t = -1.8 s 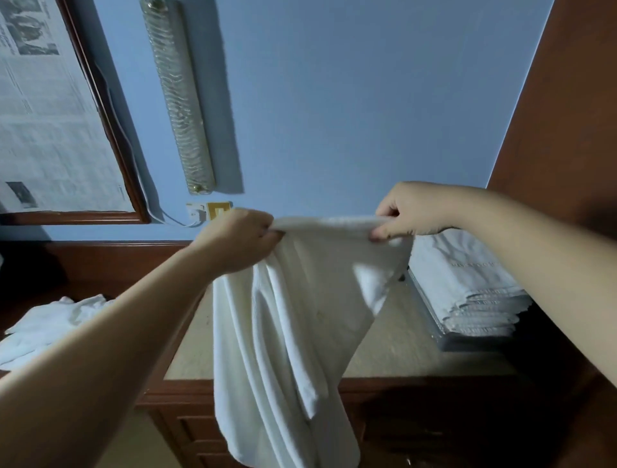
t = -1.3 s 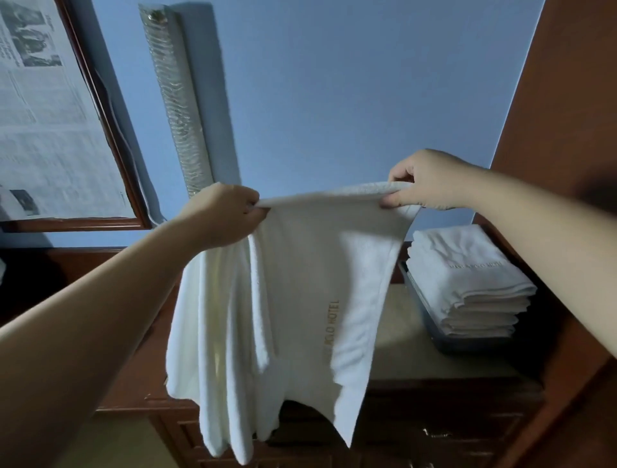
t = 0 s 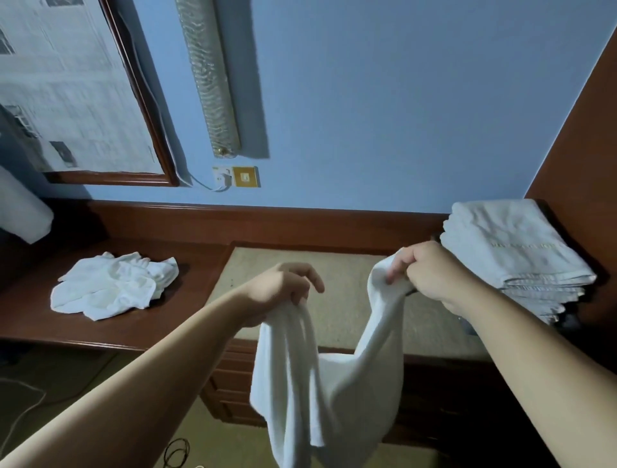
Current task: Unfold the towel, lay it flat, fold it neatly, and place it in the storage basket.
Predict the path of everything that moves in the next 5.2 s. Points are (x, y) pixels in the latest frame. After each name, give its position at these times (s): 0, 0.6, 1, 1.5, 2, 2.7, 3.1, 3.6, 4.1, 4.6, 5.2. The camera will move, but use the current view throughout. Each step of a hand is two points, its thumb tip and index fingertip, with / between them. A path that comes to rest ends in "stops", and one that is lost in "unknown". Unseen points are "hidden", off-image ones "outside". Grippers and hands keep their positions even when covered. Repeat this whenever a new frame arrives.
white hotel towel: (328, 386) (309, 363) (343, 369) (329, 362) (322, 386) (342, 376) (357, 395) (355, 416) (336, 374) (370, 343) (389, 342)
left hand: (301, 297)/(319, 294) (301, 293)/(310, 278) (263, 336)/(251, 341) (220, 284)/(223, 283) (223, 247)/(245, 237) (328, 312)/(325, 310) (350, 315)/(352, 314) (357, 329)/(363, 318) (342, 303)/(338, 293) (364, 264)/(356, 263) (368, 309)/(353, 332)
right hand: (417, 279)/(383, 281) (331, 296)/(334, 308) (357, 292)/(354, 296) (377, 311)/(383, 318) (372, 336)/(362, 335) (368, 299)/(356, 291) (361, 311)/(366, 302) (358, 303)/(351, 321) (348, 286)/(342, 296) (373, 230)/(372, 245) (398, 218)/(397, 234)

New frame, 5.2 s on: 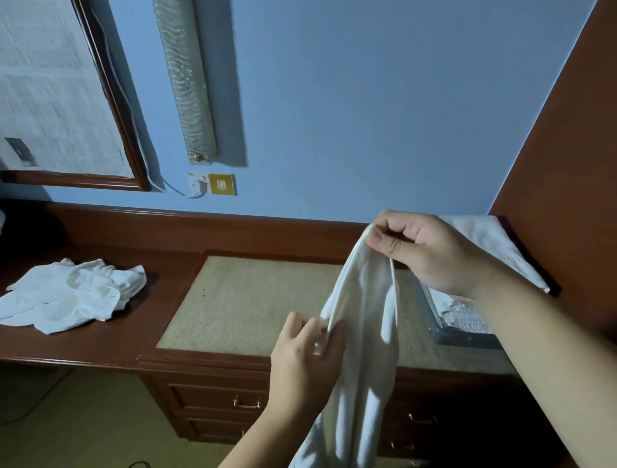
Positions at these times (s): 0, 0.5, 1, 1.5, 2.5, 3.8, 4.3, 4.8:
white hotel towel: (359, 357) (343, 364) (339, 382) (323, 378) (293, 383) (300, 402) (305, 391) (288, 395)
left hand: (339, 323)/(324, 346) (320, 359)/(319, 358) (323, 387)/(318, 406) (251, 314)/(253, 308) (172, 328)/(181, 331) (179, 375)/(201, 369) (199, 391)/(181, 398) (178, 405)/(182, 384)
right hand: (369, 234)/(368, 250) (349, 263)/(344, 279) (354, 261)/(352, 278) (456, 220)/(440, 230) (412, 276)/(403, 269) (407, 299)/(406, 298) (390, 276)/(386, 278) (390, 290)/(391, 291)

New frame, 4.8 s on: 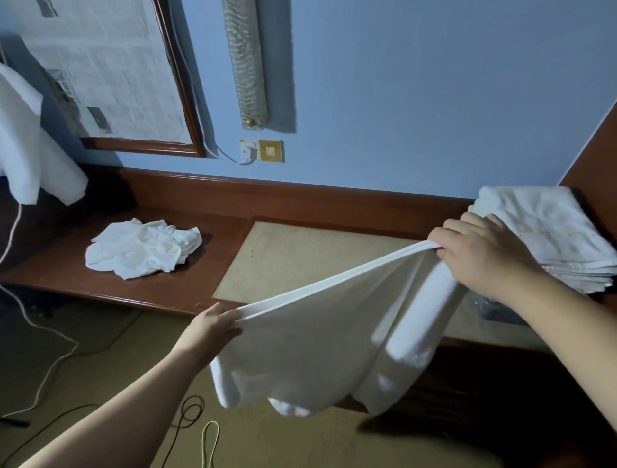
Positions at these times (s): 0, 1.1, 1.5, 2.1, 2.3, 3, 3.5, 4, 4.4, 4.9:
white hotel towel: (337, 338) (419, 390) (413, 393) (394, 373) (396, 376) (394, 366) (368, 325) (364, 324) (372, 296) (369, 277)
left hand: (237, 339)/(241, 323) (405, 348)/(401, 340) (403, 353)/(405, 351) (385, 351)/(376, 356) (382, 350)/(370, 364) (320, 356)/(318, 365) (285, 300)/(289, 298) (277, 302)/(287, 287) (277, 230)/(290, 227) (299, 187)/(271, 189)
right hand: (447, 244)/(448, 247) (438, 316)/(432, 325) (440, 331)/(434, 330) (410, 316)/(409, 324) (410, 318)/(411, 327) (450, 281)/(438, 286) (453, 259)/(442, 266) (467, 251)/(439, 246) (510, 221)/(497, 216) (532, 176)/(521, 174)

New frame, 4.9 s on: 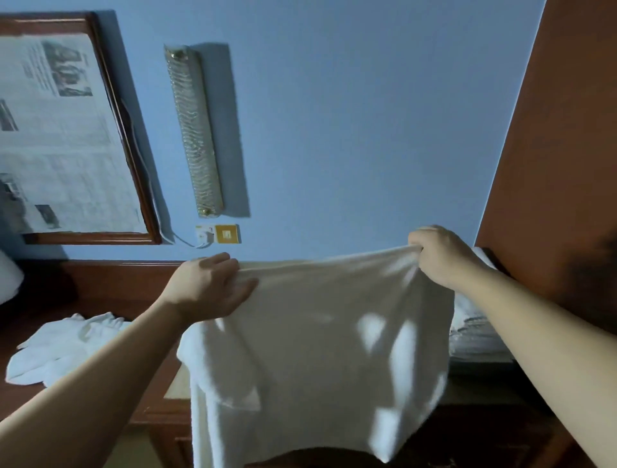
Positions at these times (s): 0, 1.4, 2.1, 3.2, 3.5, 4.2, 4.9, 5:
white hotel towel: (318, 357) (304, 412) (296, 390) (305, 374) (304, 370) (305, 370) (300, 373) (297, 372)
left hand: (249, 279)/(223, 283) (195, 381)/(199, 373) (218, 343)/(210, 349) (241, 340)/(238, 338) (241, 330)/(242, 323) (234, 334)/(234, 325) (250, 333)/(248, 326) (256, 335)/(250, 333)
right hand: (432, 254)/(423, 254) (388, 298)/(400, 304) (378, 327)/(384, 332) (361, 328)/(366, 331) (365, 331)/(370, 333) (364, 330)/(367, 333) (368, 330)/(365, 331) (362, 331)/(359, 329)

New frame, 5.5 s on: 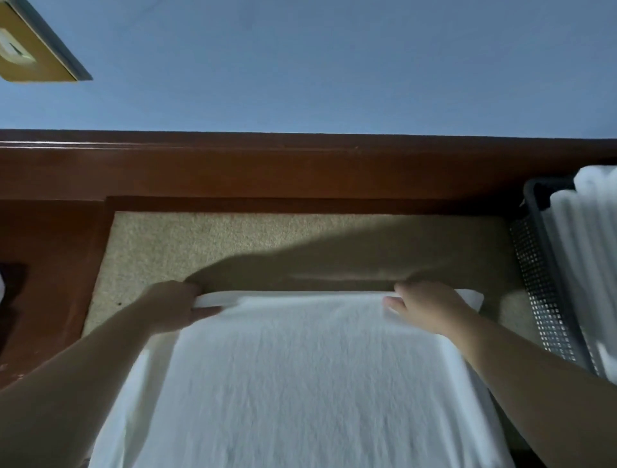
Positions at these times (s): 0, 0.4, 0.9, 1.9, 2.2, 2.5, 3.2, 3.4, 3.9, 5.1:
white hotel towel: (304, 396) (304, 339) (300, 319) (299, 343) (315, 352) (314, 347) (263, 379) (258, 382) (274, 356) (310, 341)
left hand: (222, 307)/(203, 299) (201, 238)/(169, 240) (168, 223)/(156, 223) (164, 305)/(153, 308) (154, 353)/(139, 355) (124, 378)/(119, 391) outside outside (331, 387)/(315, 336) (417, 314)/(391, 271)
right hand: (384, 296)/(407, 306) (387, 229)/(416, 232) (409, 222)/(429, 223) (452, 253)/(457, 261) (377, 334)/(385, 305) (316, 391)/(323, 346) outside/(100, 454) outside (407, 342)/(408, 322) (475, 337)/(481, 340)

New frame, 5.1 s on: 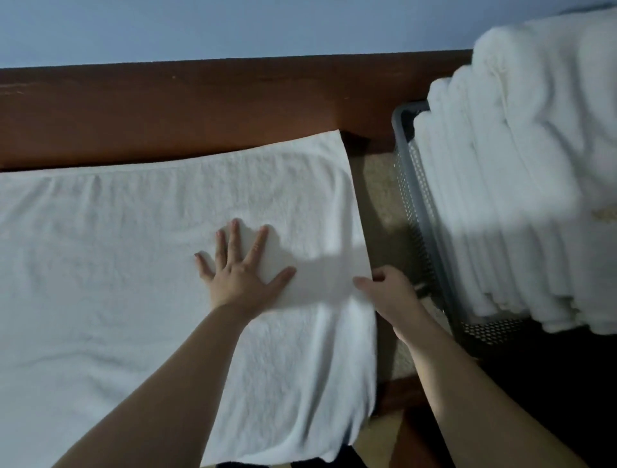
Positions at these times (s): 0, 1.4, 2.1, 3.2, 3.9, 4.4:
white hotel towel: (169, 314) (183, 355) (183, 372) (190, 351) (170, 353) (158, 320)
left hand: (292, 265)/(264, 224) (332, 396)/(323, 365) (335, 400)/(327, 369) (322, 436)/(325, 388) (284, 375)/(268, 332) (237, 324)/(205, 277)
right hand: (354, 279)/(360, 282) (336, 367)/(362, 339) (363, 450)/(359, 434) (365, 445)/(371, 442) (350, 336)/(361, 309) (331, 198)/(343, 203)

